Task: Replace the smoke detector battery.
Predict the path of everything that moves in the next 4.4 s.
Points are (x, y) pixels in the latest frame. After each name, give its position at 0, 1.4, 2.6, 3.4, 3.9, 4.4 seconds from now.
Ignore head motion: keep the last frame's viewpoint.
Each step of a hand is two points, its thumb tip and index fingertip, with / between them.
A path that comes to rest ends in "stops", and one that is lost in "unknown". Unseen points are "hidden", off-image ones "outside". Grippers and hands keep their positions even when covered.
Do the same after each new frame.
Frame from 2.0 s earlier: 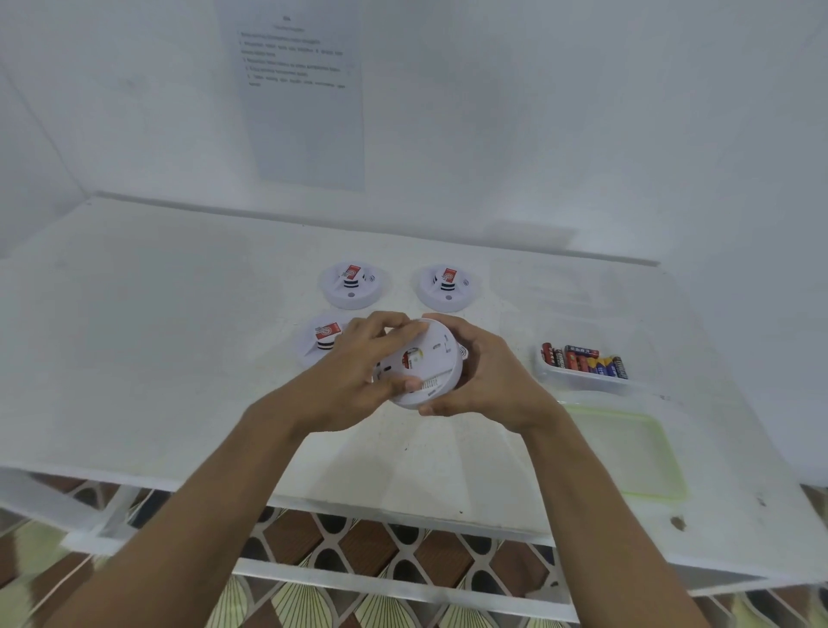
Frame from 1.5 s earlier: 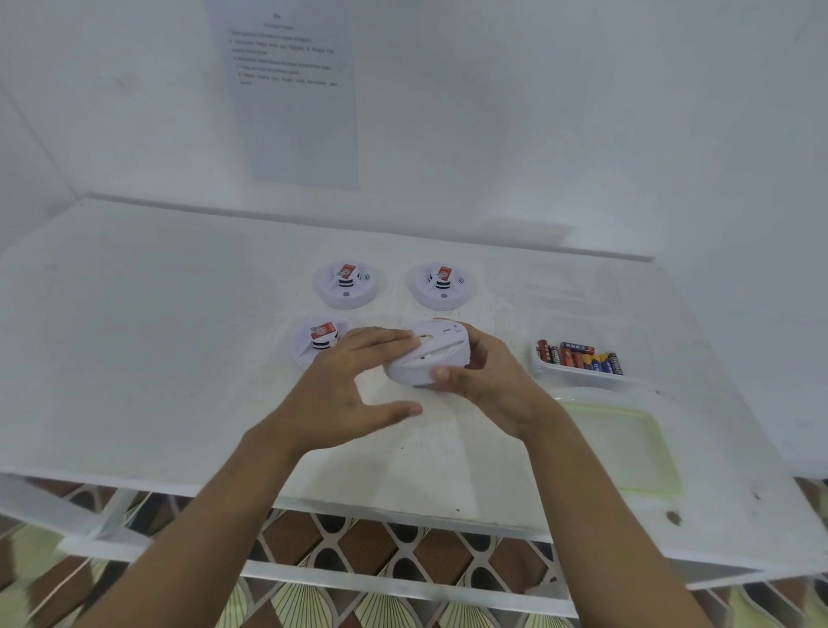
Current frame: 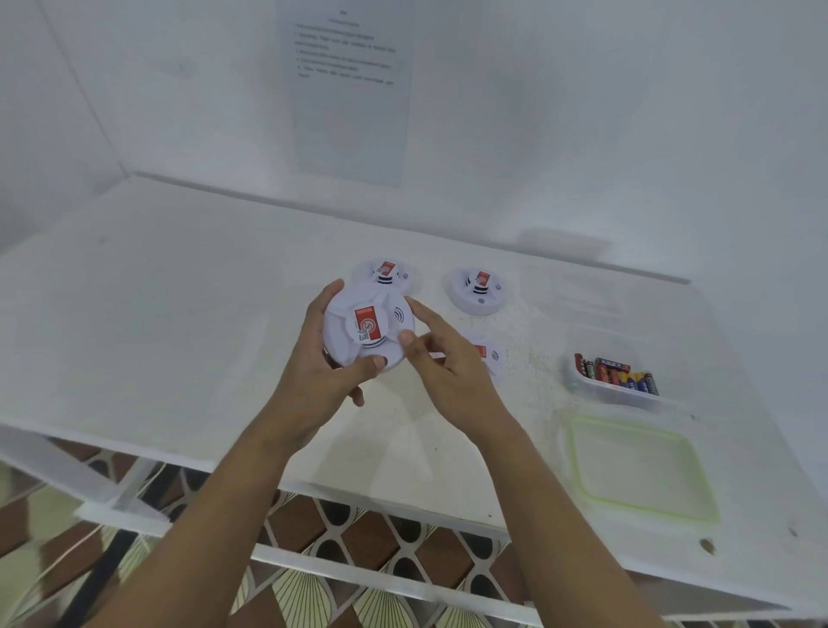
white round smoke detector: (367, 325) (328, 315) (334, 270) (316, 268) (307, 289) (301, 288)
left hand: (387, 356)/(349, 282) (338, 360)/(302, 283) (349, 298)/(310, 243) (325, 293)/(293, 243) (314, 308)/(282, 265) (307, 307)/(275, 266)
right hand: (404, 328)/(403, 296) (362, 316)/(361, 285) (364, 274)/(359, 246) (342, 261)/(342, 244) (322, 282)/(325, 283) (320, 275)/(322, 273)

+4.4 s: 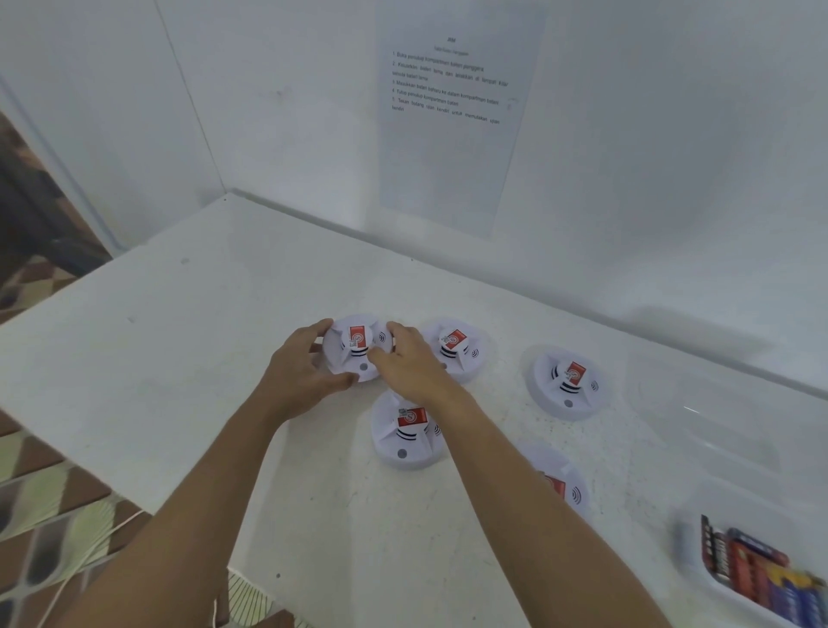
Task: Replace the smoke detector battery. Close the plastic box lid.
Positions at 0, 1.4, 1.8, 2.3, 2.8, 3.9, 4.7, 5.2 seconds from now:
clear lid with green rim: outside outside outside outside outside outside outside (813, 582)
left hand: (355, 376)/(331, 320) (495, 547)/(521, 510) outside/(681, 621) outside/(675, 621) outside (800, 588)/(748, 505) (757, 528)/(707, 475) (763, 537)/(680, 461)
right hand: (374, 346)/(379, 338) (542, 521)/(529, 488) outside outside outside outside outside outside

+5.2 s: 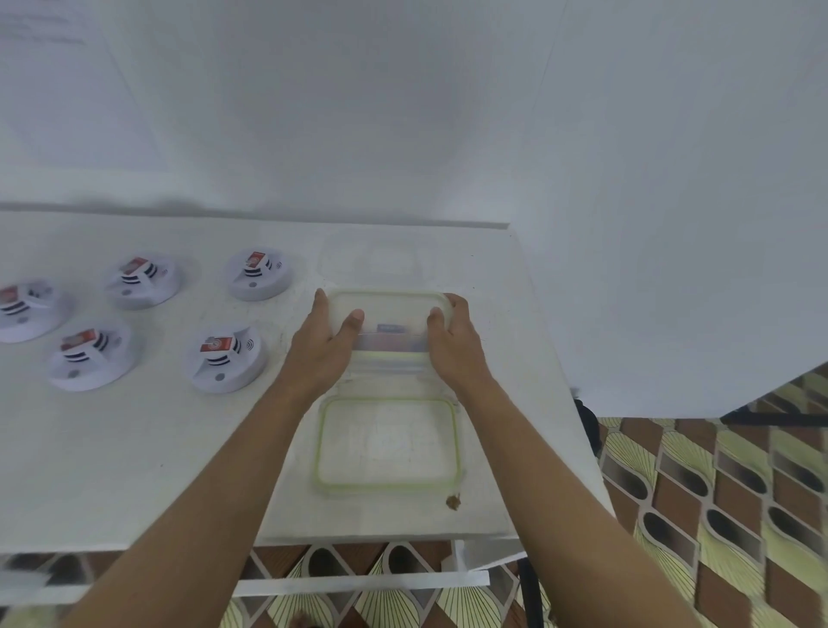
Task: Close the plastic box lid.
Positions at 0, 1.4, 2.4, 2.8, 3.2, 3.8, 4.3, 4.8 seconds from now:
clear lid with green rim: (388, 324) (417, 330) (461, 324) (450, 336) (448, 338) (464, 330) (463, 341) (466, 341)
clear plastic box with batteries: (388, 342) (415, 343) (458, 338) (447, 347) (444, 350) (458, 344) (458, 352) (461, 353)
left hand: (355, 308)/(319, 287) (416, 330)/(392, 284) (453, 330)/(421, 302) (430, 303)/(407, 277) (433, 309)/(416, 279) (447, 310)/(407, 285) (436, 325)/(417, 297) (464, 331)/(443, 291)
right hand: (437, 307)/(441, 295) (458, 305)/(467, 298) (502, 323)/(509, 321) (485, 314)/(479, 311) (474, 313)/(469, 311) (500, 314)/(522, 303) (513, 315)/(513, 306) (504, 311)/(505, 304)

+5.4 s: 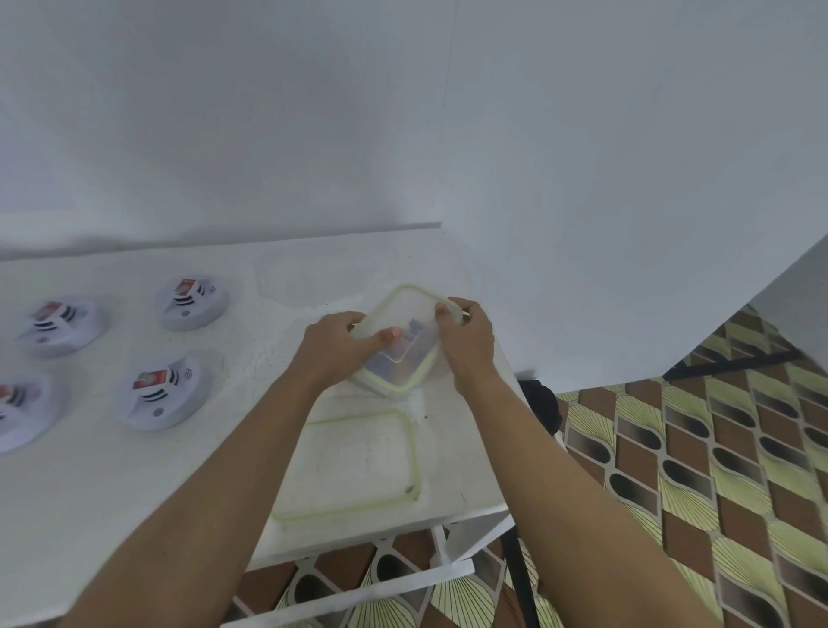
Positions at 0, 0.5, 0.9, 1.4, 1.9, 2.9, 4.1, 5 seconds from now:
clear lid with green rim: (404, 338) (316, 338) stops
clear lid with green rim: (347, 465) (347, 465) (347, 465) (343, 464) (348, 440) (310, 273) (319, 261) (321, 262)
clear plastic box with batteries: (402, 351) (321, 355) stops
left hand: (397, 326)/(376, 319) (290, 335)/(248, 309) (282, 348)/(244, 321) (289, 434)/(264, 444) (276, 422)/(271, 456) (249, 274)/(219, 251) (277, 251)/(263, 245) (280, 249)/(270, 232)
right hand: (441, 303)/(445, 302) (378, 331)/(385, 326) (379, 337)/(381, 329) (400, 406)/(410, 396) (416, 400)/(417, 398) (378, 287)/(376, 251) (365, 245)/(370, 235) (368, 240)/(360, 242)

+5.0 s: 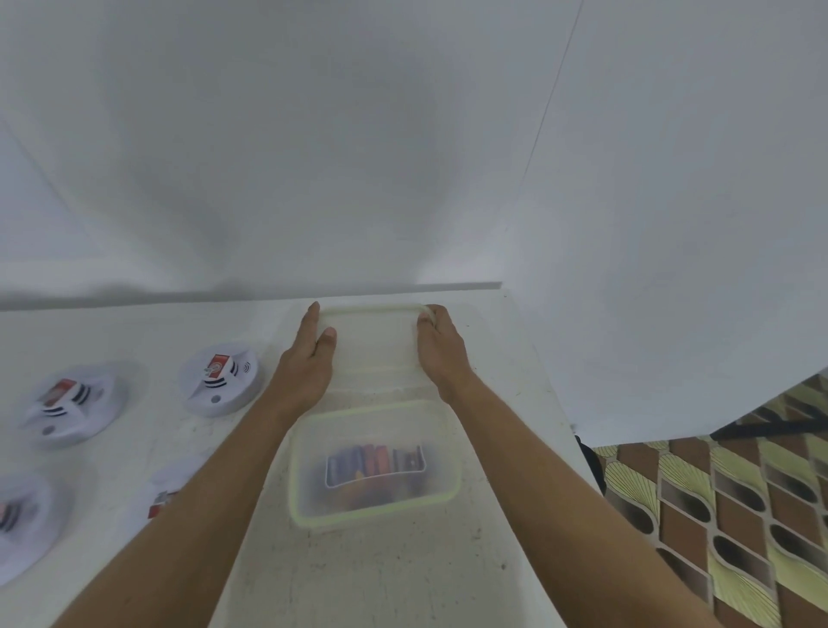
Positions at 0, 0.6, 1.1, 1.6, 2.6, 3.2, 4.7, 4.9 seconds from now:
left hand: (329, 327)/(316, 301) (355, 323)/(338, 298) (382, 345)/(356, 301) (380, 341)/(358, 307) (357, 313)/(334, 286) (354, 328)/(342, 295) (382, 342)/(362, 298) (382, 343)/(363, 298)
right hand: (430, 317)/(418, 314) (399, 304)/(409, 294) (413, 308)/(403, 299) (414, 307)/(403, 299) (398, 317)/(384, 319) (400, 318)/(384, 318) (404, 312)/(407, 301) (403, 312)/(409, 300)

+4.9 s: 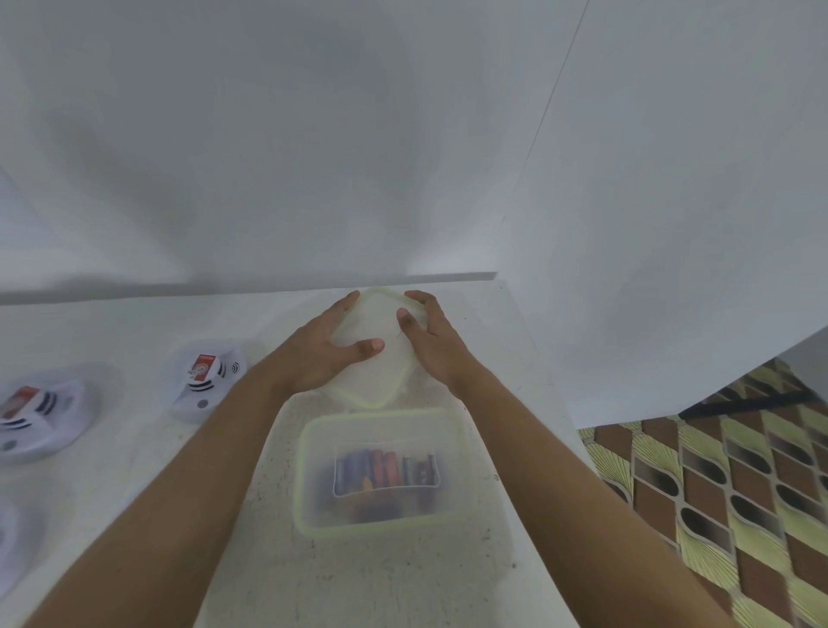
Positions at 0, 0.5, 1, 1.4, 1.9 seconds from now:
left hand: (384, 340)/(359, 291) (366, 327)/(322, 313) (329, 357)/(286, 349) (320, 357)/(273, 354) (332, 422)/(306, 455)
right hand: (403, 305)/(407, 292) (402, 315)/(419, 320) (420, 343)/(424, 337) (429, 347)/(427, 344) (438, 411)/(435, 416)

